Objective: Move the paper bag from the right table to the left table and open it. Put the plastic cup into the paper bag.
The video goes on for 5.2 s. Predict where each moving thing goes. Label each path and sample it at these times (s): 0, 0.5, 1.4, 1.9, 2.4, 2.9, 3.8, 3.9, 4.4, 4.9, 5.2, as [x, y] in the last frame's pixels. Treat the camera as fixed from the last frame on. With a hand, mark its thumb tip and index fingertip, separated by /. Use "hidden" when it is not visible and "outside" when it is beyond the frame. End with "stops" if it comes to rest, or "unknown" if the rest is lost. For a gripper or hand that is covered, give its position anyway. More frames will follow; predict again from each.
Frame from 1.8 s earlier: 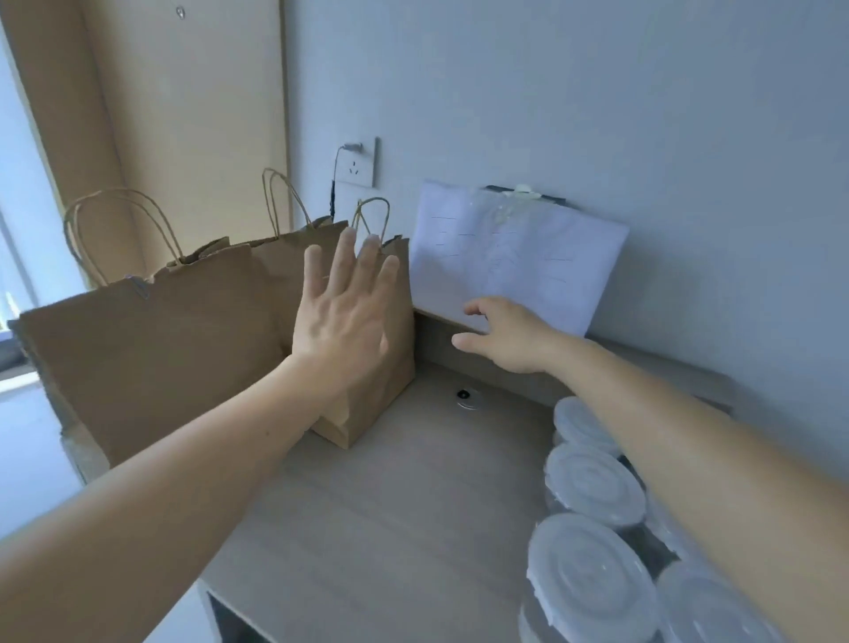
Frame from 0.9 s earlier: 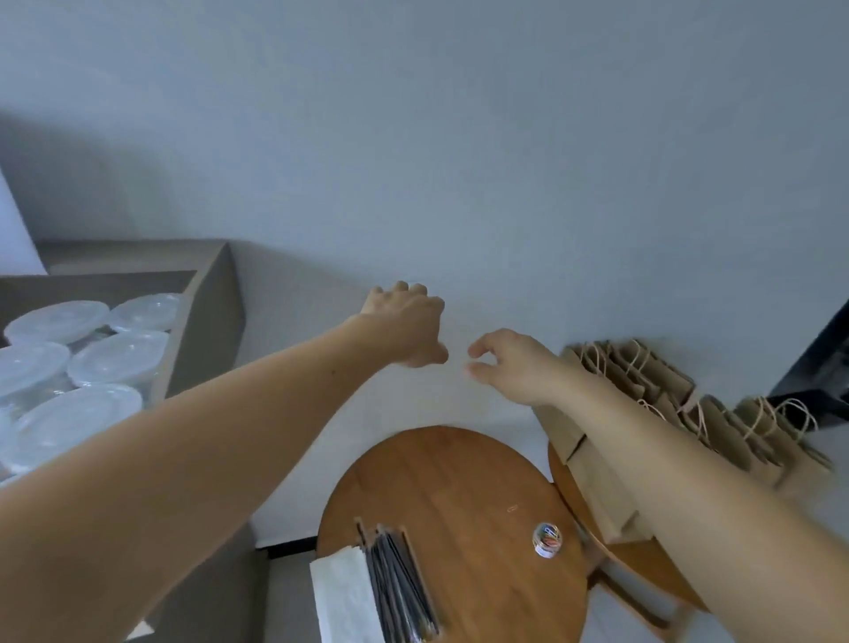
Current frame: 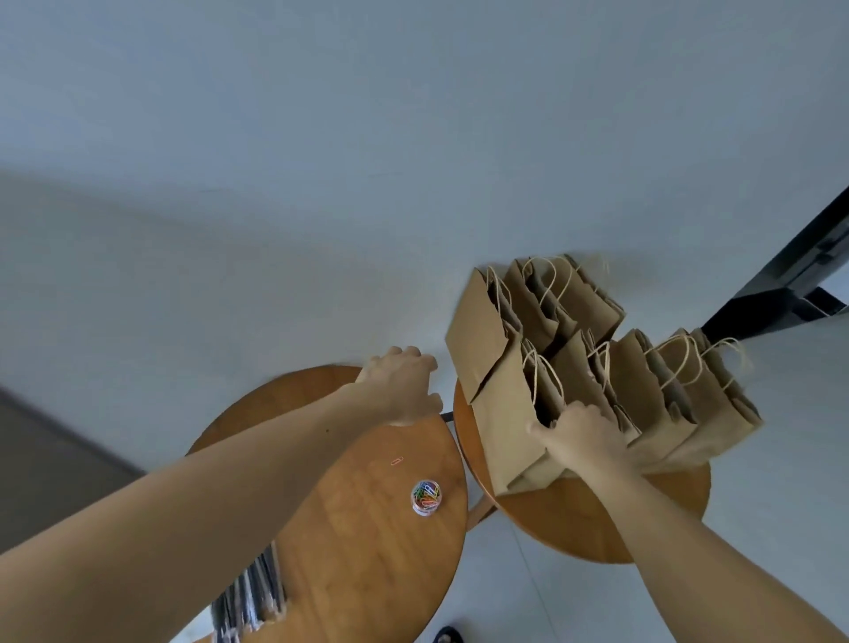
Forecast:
brown paper bag with handles: [515, 424] [526, 441] [311, 494] [307, 508] [315, 491] [313, 492] [189, 513] [189, 513] hidden hidden hidden
left hand: [438, 395]/[433, 359] [441, 409]/[433, 376] [252, 493]/[244, 470] [287, 547]/[265, 504] [263, 496]/[259, 498] [256, 503]/[252, 501] outside outside unknown
right hand: [529, 418]/[570, 423] [560, 406]/[567, 416] [312, 484]/[319, 490] [297, 507]/[329, 493] [339, 479]/[356, 478] [355, 471]/[368, 463] [35, 367]/[29, 321] outside unknown

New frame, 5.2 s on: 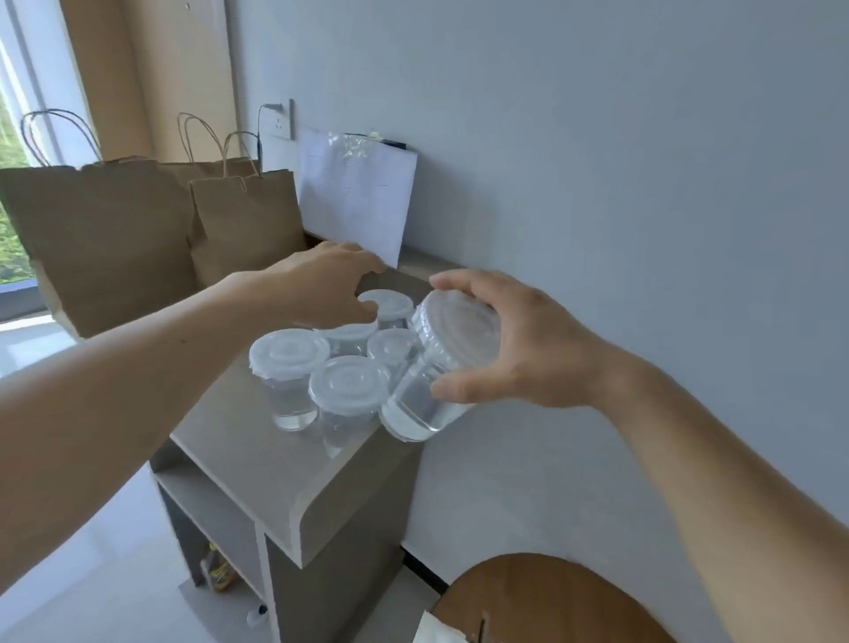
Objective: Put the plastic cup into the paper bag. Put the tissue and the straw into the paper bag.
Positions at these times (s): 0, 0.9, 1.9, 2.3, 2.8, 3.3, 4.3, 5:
clear lidded plastic cup: [439, 363] outside outside outside outside outside stops
white tissue: [438, 631] [438, 631] [438, 631] [438, 631] [438, 631] [438, 631] [438, 631] outside
left hand: [378, 302]/[386, 260] outside outside outside outside outside [438, 634]/[443, 634] [420, 638]/[426, 636]
right hand: [434, 393]/[426, 278] outside/[772, 587] outside outside outside outside outside outside

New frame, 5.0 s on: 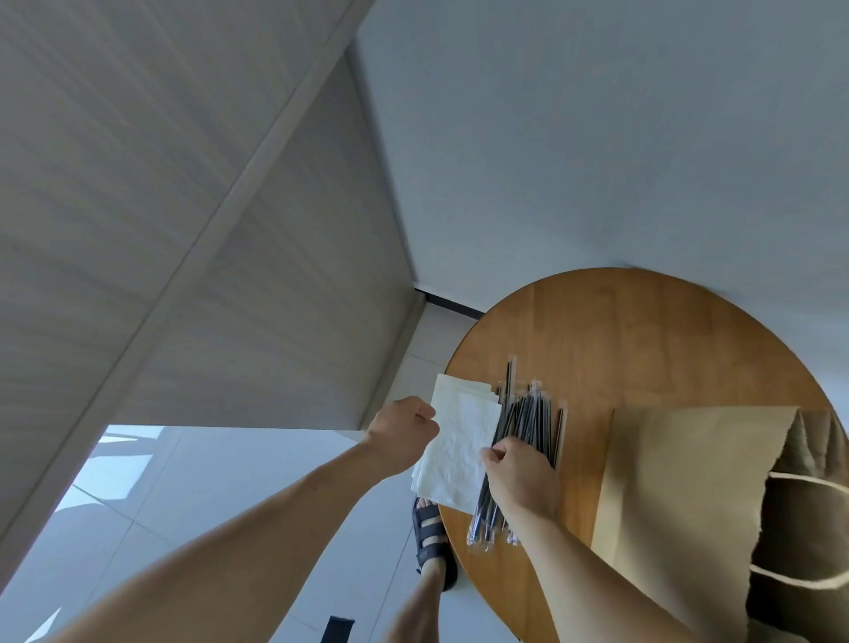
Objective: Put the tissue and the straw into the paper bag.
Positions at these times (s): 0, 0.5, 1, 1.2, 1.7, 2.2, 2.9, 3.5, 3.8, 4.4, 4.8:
brown paper bag with handles: [716, 524] [716, 524] [716, 524] [716, 524] [716, 524] [716, 524] [724, 536] [736, 559] [744, 529] [742, 529] [742, 537]
white tissue: [458, 444] [481, 459] [480, 454] [482, 452] [584, 375] [844, 440] outside [797, 513] [730, 484] [705, 543] [767, 575]
wrapped black straw: [557, 451] [557, 451] [553, 477] [564, 476] [579, 390] [800, 434] outside [795, 518] [723, 508] [698, 532] [747, 569]
left hand: [423, 420]/[433, 410] [484, 424]/[474, 434] [474, 432]/[472, 436] [482, 431]/[477, 435] [575, 376]/[582, 393] [806, 375]/[808, 368] [823, 623]/[727, 489] [679, 494]/[677, 527] [693, 500]/[680, 527] [675, 508]/[661, 526] [743, 541]/[704, 546]
right hand: [495, 449]/[496, 466] [497, 464]/[513, 473] [549, 480]/[553, 481] [555, 477]/[559, 482] [560, 412]/[562, 417] [772, 429]/[781, 388] outside [773, 497]/[778, 505] [711, 510]/[704, 513] [690, 502]/[700, 482] outside

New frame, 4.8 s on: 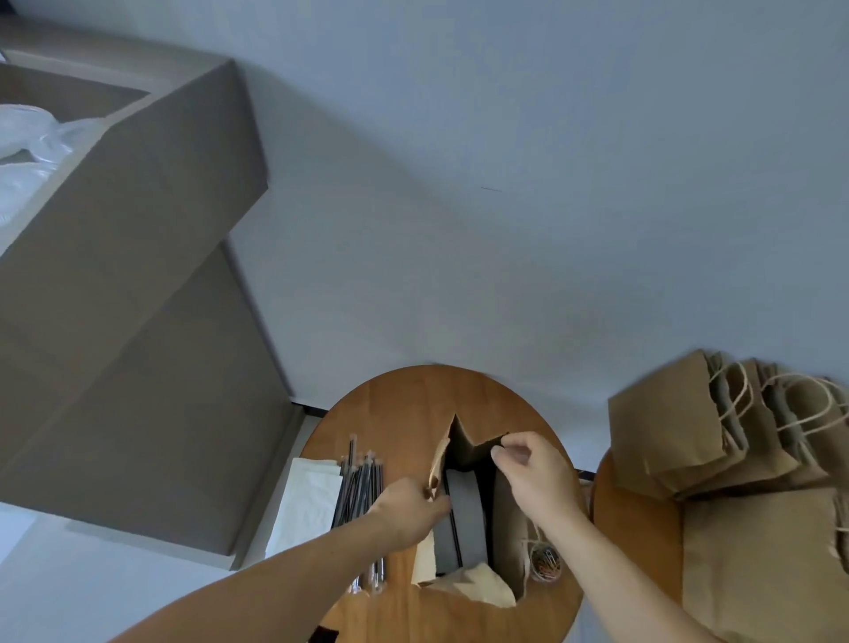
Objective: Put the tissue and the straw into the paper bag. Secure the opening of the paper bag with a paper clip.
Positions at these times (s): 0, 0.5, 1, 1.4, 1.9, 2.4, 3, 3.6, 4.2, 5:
brown paper bag with handles: [474, 517] [466, 517] [470, 520] [471, 512] [482, 498] [485, 498] [490, 497] [489, 499] [477, 510] [480, 509]
yellow paper clip: hidden hidden hidden hidden hidden hidden hidden [554, 553] [487, 467] [481, 458]
left hand: [445, 501]/[433, 515] [485, 559]/[477, 514] [455, 494]/[449, 518] [452, 478]/[445, 494] [459, 463]/[451, 479] [457, 464]/[450, 477] [462, 464]/[452, 480] [462, 465]/[454, 482] [468, 464]/[464, 468] [469, 461]/[466, 475]
right hand: [496, 445]/[499, 438] [489, 471]/[471, 495] [507, 482]/[500, 435] [505, 474]/[511, 477] [572, 499]/[563, 493] [554, 565]/[555, 573] [557, 561]/[552, 563] [562, 557]/[556, 556] [490, 473]/[487, 464] [483, 456]/[475, 454]

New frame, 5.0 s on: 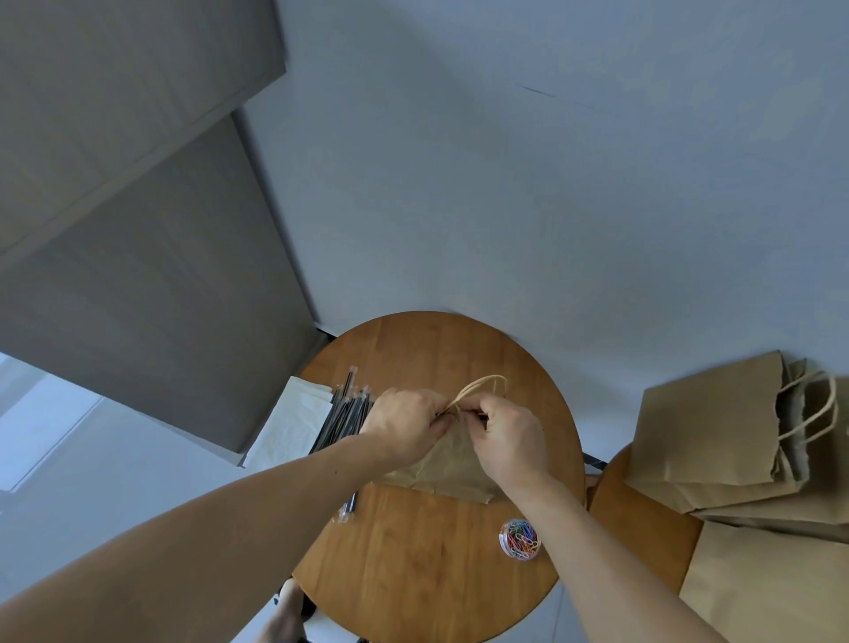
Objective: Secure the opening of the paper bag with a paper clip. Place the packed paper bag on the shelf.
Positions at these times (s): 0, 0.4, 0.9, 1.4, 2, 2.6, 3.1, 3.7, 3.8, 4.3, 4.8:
brown paper bag with handles: [448, 464] [448, 466] [444, 456] [441, 459] [327, 390] hidden hidden outside outside outside outside
yellow paper clip: [459, 411] [454, 419] [446, 425] [446, 425] [330, 279] hidden hidden outside outside outside outside
left hand: [448, 412]/[440, 425] [447, 415]/[435, 427] [415, 426]/[420, 386] [371, 431]/[380, 418] [215, 328]/[228, 337] unknown
right hand: [464, 410]/[455, 406] [457, 415]/[460, 413] [506, 435]/[526, 403] [514, 440]/[512, 435] [473, 309]/[466, 318] unknown

